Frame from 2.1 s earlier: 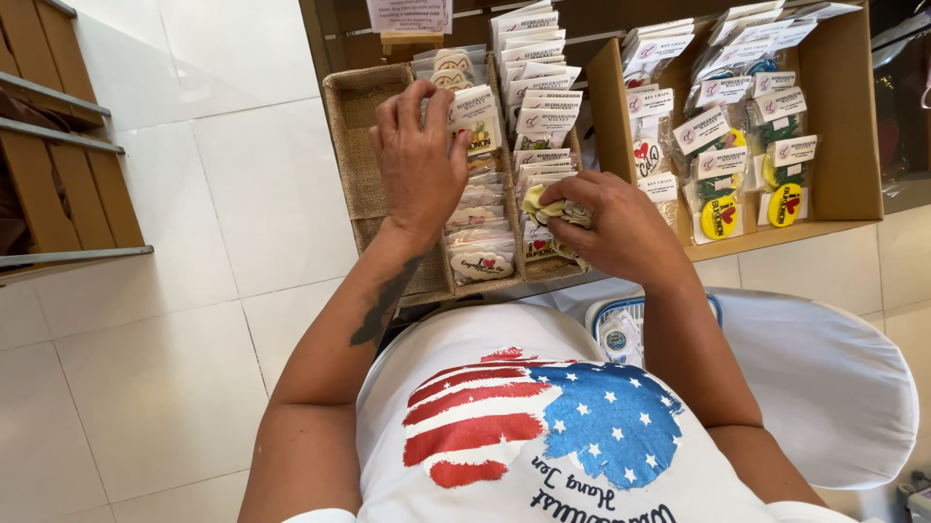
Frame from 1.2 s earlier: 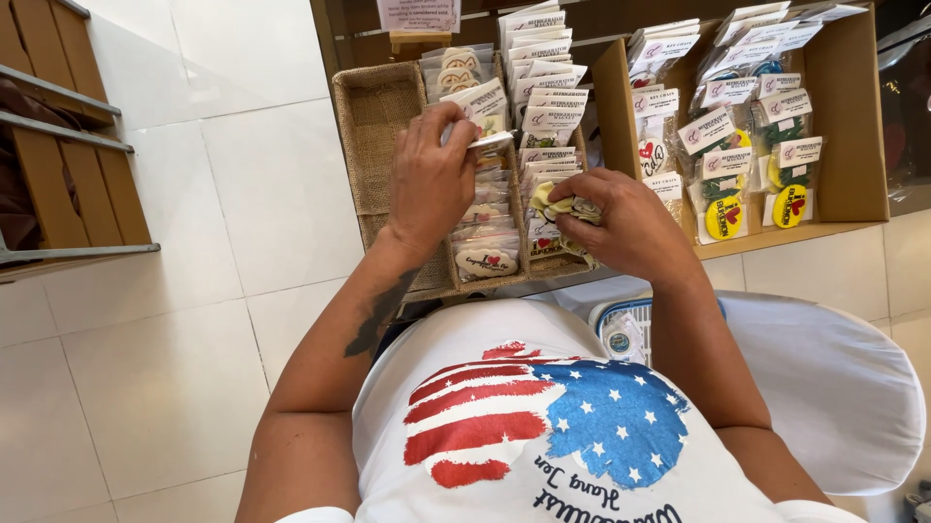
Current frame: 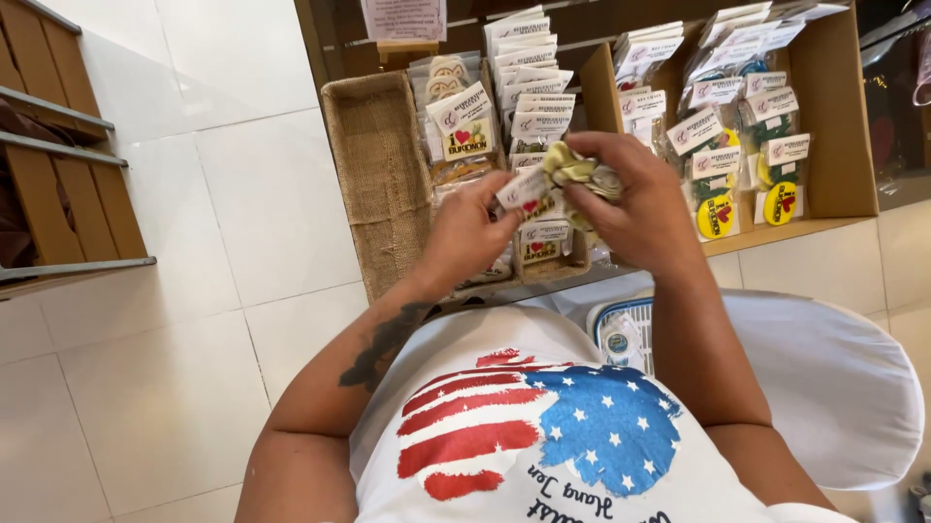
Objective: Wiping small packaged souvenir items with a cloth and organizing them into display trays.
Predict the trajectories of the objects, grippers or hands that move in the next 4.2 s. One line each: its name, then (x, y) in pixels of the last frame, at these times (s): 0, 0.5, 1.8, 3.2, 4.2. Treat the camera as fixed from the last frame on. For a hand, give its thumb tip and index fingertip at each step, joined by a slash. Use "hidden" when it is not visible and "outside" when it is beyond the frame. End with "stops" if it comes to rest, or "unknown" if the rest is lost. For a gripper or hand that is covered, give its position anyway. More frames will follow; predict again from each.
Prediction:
yellow striped cloth: (580, 176) (603, 193) (590, 215) (576, 216) (575, 176)
I love Bukidnon souvenir packet: (529, 196) (564, 243) (549, 243) stops
I love Bukidnon souvenir packet: (463, 123) (463, 123) (463, 123) (487, 147) (531, 166)
left hand: (514, 212)/(521, 183) (545, 251)/(546, 235) (536, 218)/(538, 208) (469, 153)/(467, 150) (499, 187)/(511, 160)
right hand: (560, 190)/(564, 143) (592, 198)/(592, 165) (579, 226)/(577, 199) (569, 225)/(564, 200) (568, 184)/(563, 162)

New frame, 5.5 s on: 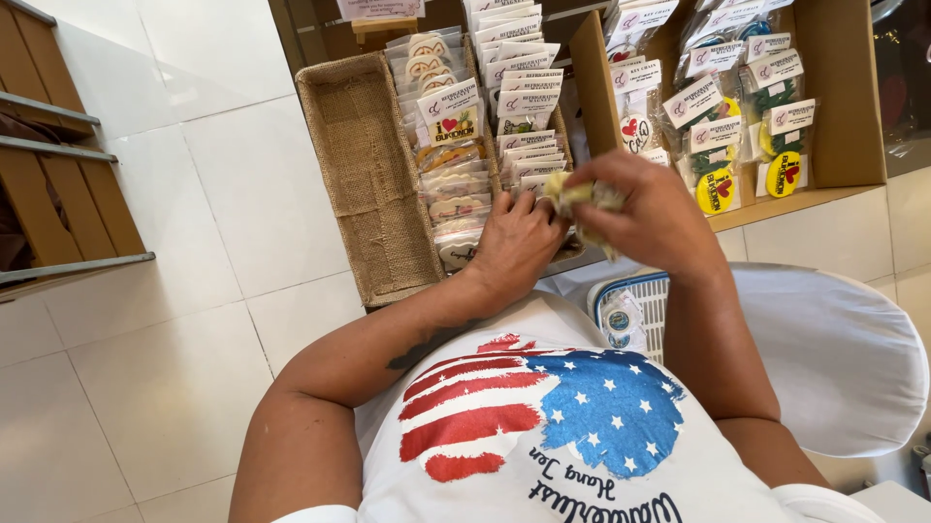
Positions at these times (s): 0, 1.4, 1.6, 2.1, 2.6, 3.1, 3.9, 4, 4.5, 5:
yellow striped cloth: (582, 199) (571, 195) (564, 157) (537, 180) (599, 161) (596, 167) (574, 128) (554, 149) (538, 139) (581, 88)
I love Bukidnon souvenir packet: (560, 221) (533, 226) (533, 226) (533, 226) hidden hidden hidden hidden hidden hidden
I love Bukidnon souvenir packet: (449, 113) (457, 106) (488, 132) (514, 153) (550, 213) (560, 227) (544, 235) stops
left hand: (546, 232)/(557, 219) (449, 116)/(445, 108) (468, 143)/(458, 124) (494, 181)/(495, 156) (539, 231)/(544, 203) (538, 237)/(552, 221) (539, 203)/(516, 139) (514, 161)/(480, 103) (490, 76)/(469, 31) (447, 62)/(415, 9)
right hand: (576, 214)/(571, 190) (560, 206)/(556, 186) (546, 167)/(546, 136) (526, 194)/(519, 171) (591, 164)/(588, 141) (584, 169)/(584, 147) (580, 160)/(576, 102) (562, 179)/(554, 129) (541, 139)/(538, 63) (586, 103)/(576, 38)

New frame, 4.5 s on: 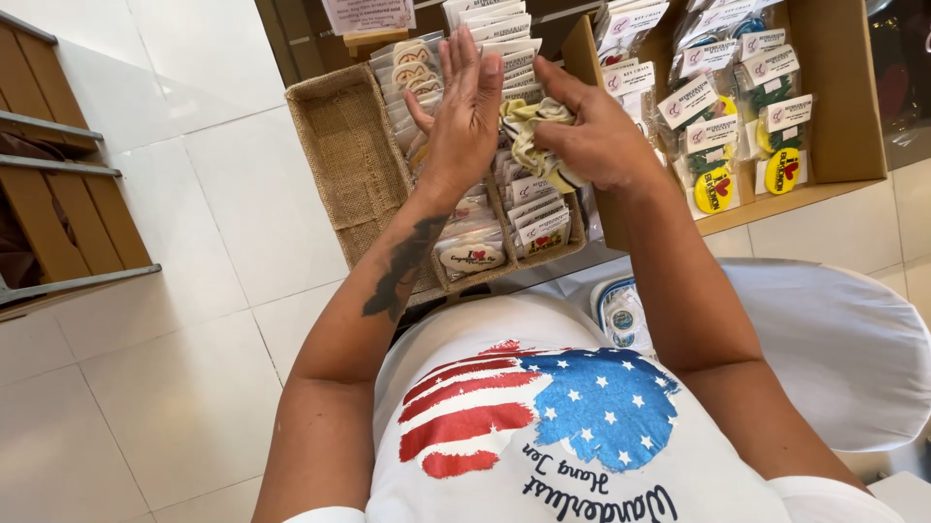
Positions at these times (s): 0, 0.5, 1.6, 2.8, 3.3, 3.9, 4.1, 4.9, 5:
yellow striped cloth: (538, 138) (580, 85) (576, 156) (535, 196) (517, 187) (522, 189) (523, 189) (498, 192) (496, 191)
left hand: (488, 78)/(467, 33) (445, 65)/(412, 15) (489, 221)/(460, 172) (468, 250)/(472, 223) (454, 243)/(457, 226) (459, 227)/(461, 199) (418, 154)/(420, 138) (382, 73)/(384, 69) (382, 77)/(383, 75)
right hand: (542, 138)/(536, 62) (585, 100)/(573, 36) (592, 192)/(579, 144) (543, 210)/(562, 179) (526, 212)/(539, 166) (527, 202)/(548, 166) (531, 199)/(550, 162) (509, 212)/(515, 168) (507, 211)/(511, 165)

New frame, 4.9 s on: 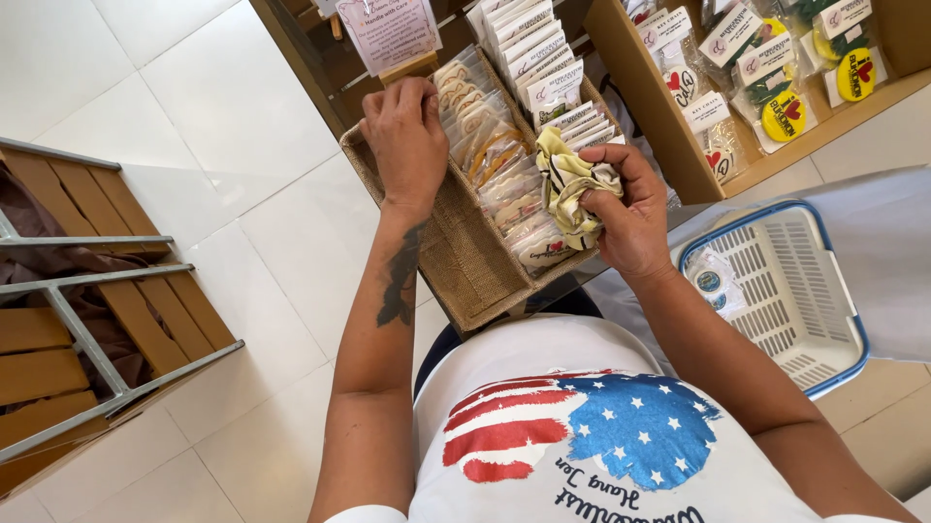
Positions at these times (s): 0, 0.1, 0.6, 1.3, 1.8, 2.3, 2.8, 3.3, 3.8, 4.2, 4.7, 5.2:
yellow striped cloth: (573, 186) (571, 185) (555, 181) (540, 180) (513, 159) (434, 170) (457, 172) (467, 181) (493, 179) (505, 171) (498, 179) (485, 178)
wooden souvenir in clear bag: (454, 80) (454, 80) (454, 80) (456, 92) (419, 89) (297, 160) (305, 146) (299, 165) stops
wooden souvenir in clear bag: hidden hidden hidden hidden hidden (362, 130) (362, 130) (362, 130) (362, 130) (362, 130) (420, 125) (417, 117)
left hand: (432, 101)/(434, 96) (434, 104)/(435, 102) (484, 136)/(452, 97) (463, 117)/(448, 85) (415, 93)/(418, 83) (345, 135)/(342, 123) (368, 110)/(359, 97) (432, 118)/(416, 122) (465, 143)/(433, 92) (460, 162)/(452, 112) (445, 125)/(452, 112) (433, 113)/(430, 94)
right hand: (589, 203)/(587, 158) (586, 203)/(583, 156) (571, 199)/(565, 154) (555, 198)/(547, 154) (531, 167)/(504, 140) (443, 165)/(419, 154) (458, 161)/(444, 149) (470, 173)/(457, 158) (497, 165)/(481, 150) (515, 163)/(498, 141) (509, 176)/(496, 141) (494, 175)/(479, 143)

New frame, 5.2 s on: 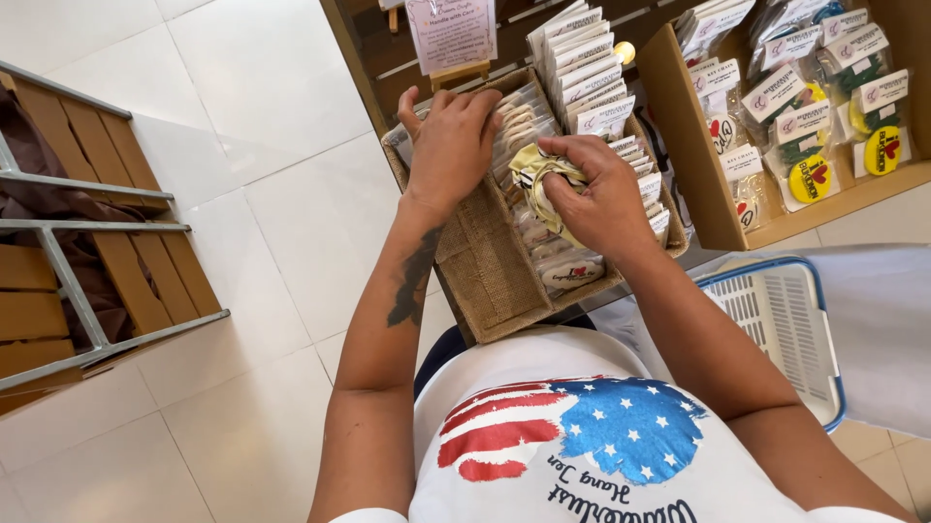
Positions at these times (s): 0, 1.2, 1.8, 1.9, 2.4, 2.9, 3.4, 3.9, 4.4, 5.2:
yellow striped cloth: (543, 183) (529, 189) (528, 191) (527, 189) (530, 188) (532, 188) (540, 183) (536, 164) (504, 195) (516, 218)
wooden souvenir in clear bag: (511, 110) (433, 136) (399, 141) (399, 141) (399, 141) (399, 141) (399, 141) (399, 141) hidden hidden
wooden souvenir in clear bag: hidden (503, 104) (503, 104) (503, 104) (511, 101) (515, 99) (512, 98) (534, 133) (447, 154) (391, 156)
left hand: (496, 114)/(496, 96) (419, 135)/(415, 108) (494, 88)/(495, 64) (499, 85)/(495, 62) (497, 87)/(493, 72) (503, 83)/(499, 87) (500, 86)/(501, 79) (520, 110)/(526, 105) (424, 160)/(428, 144) (452, 143)/(457, 130)
right hand: (553, 181)/(542, 148) (537, 183)/(523, 156) (536, 190)/(524, 162) (536, 190)/(523, 161) (538, 188)/(526, 160) (543, 189)/(529, 160) (550, 184)/(538, 156) (527, 150)/(522, 119) (498, 186)/(494, 133) (518, 208)/(508, 186)

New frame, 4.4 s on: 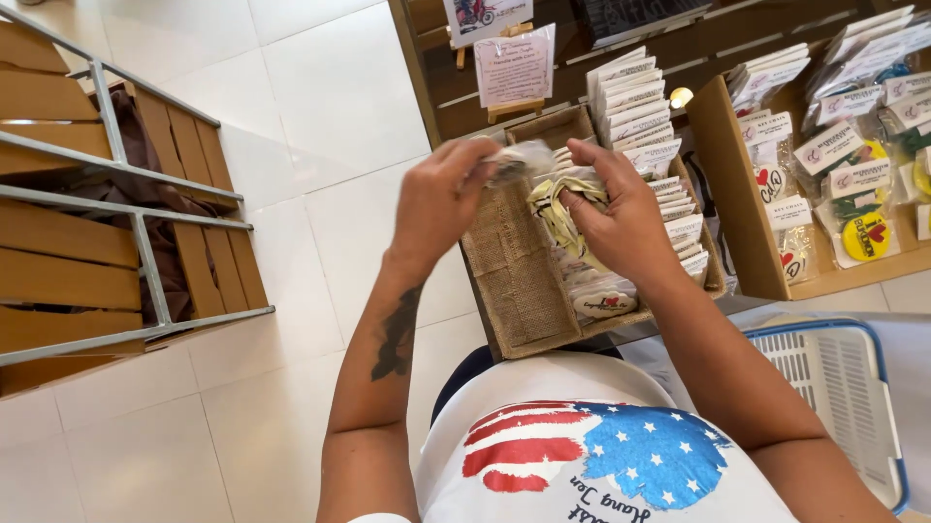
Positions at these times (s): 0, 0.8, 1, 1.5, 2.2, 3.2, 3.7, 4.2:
yellow striped cloth: (564, 205) (571, 230) (572, 231) (574, 226) (577, 227) (585, 224) (561, 228) (558, 232)
wooden souvenir in clear bag: (516, 161) (458, 161) (449, 161) hidden hidden hidden hidden hidden
wooden souvenir in clear bag: hidden (561, 154) (561, 154) (514, 137) (490, 165) (458, 163) hidden hidden
wooden souvenir in clear bag: hidden hidden hidden (563, 157) (563, 157) (568, 157) (497, 182) (513, 180)
left hand: (493, 165)/(498, 150) (517, 154)/(523, 142) (540, 154)/(541, 148) (492, 141)/(498, 139) (463, 163)/(465, 153) (555, 160)/(559, 154) (484, 181)/(483, 173) (513, 154)/(523, 145)
right hand: (560, 196)/(563, 146) (574, 220)/(567, 199) (576, 218)/(567, 200) (580, 216)/(573, 195) (580, 216)/(573, 197) (593, 210)/(586, 190) (567, 216)/(554, 195) (560, 223)/(553, 203)

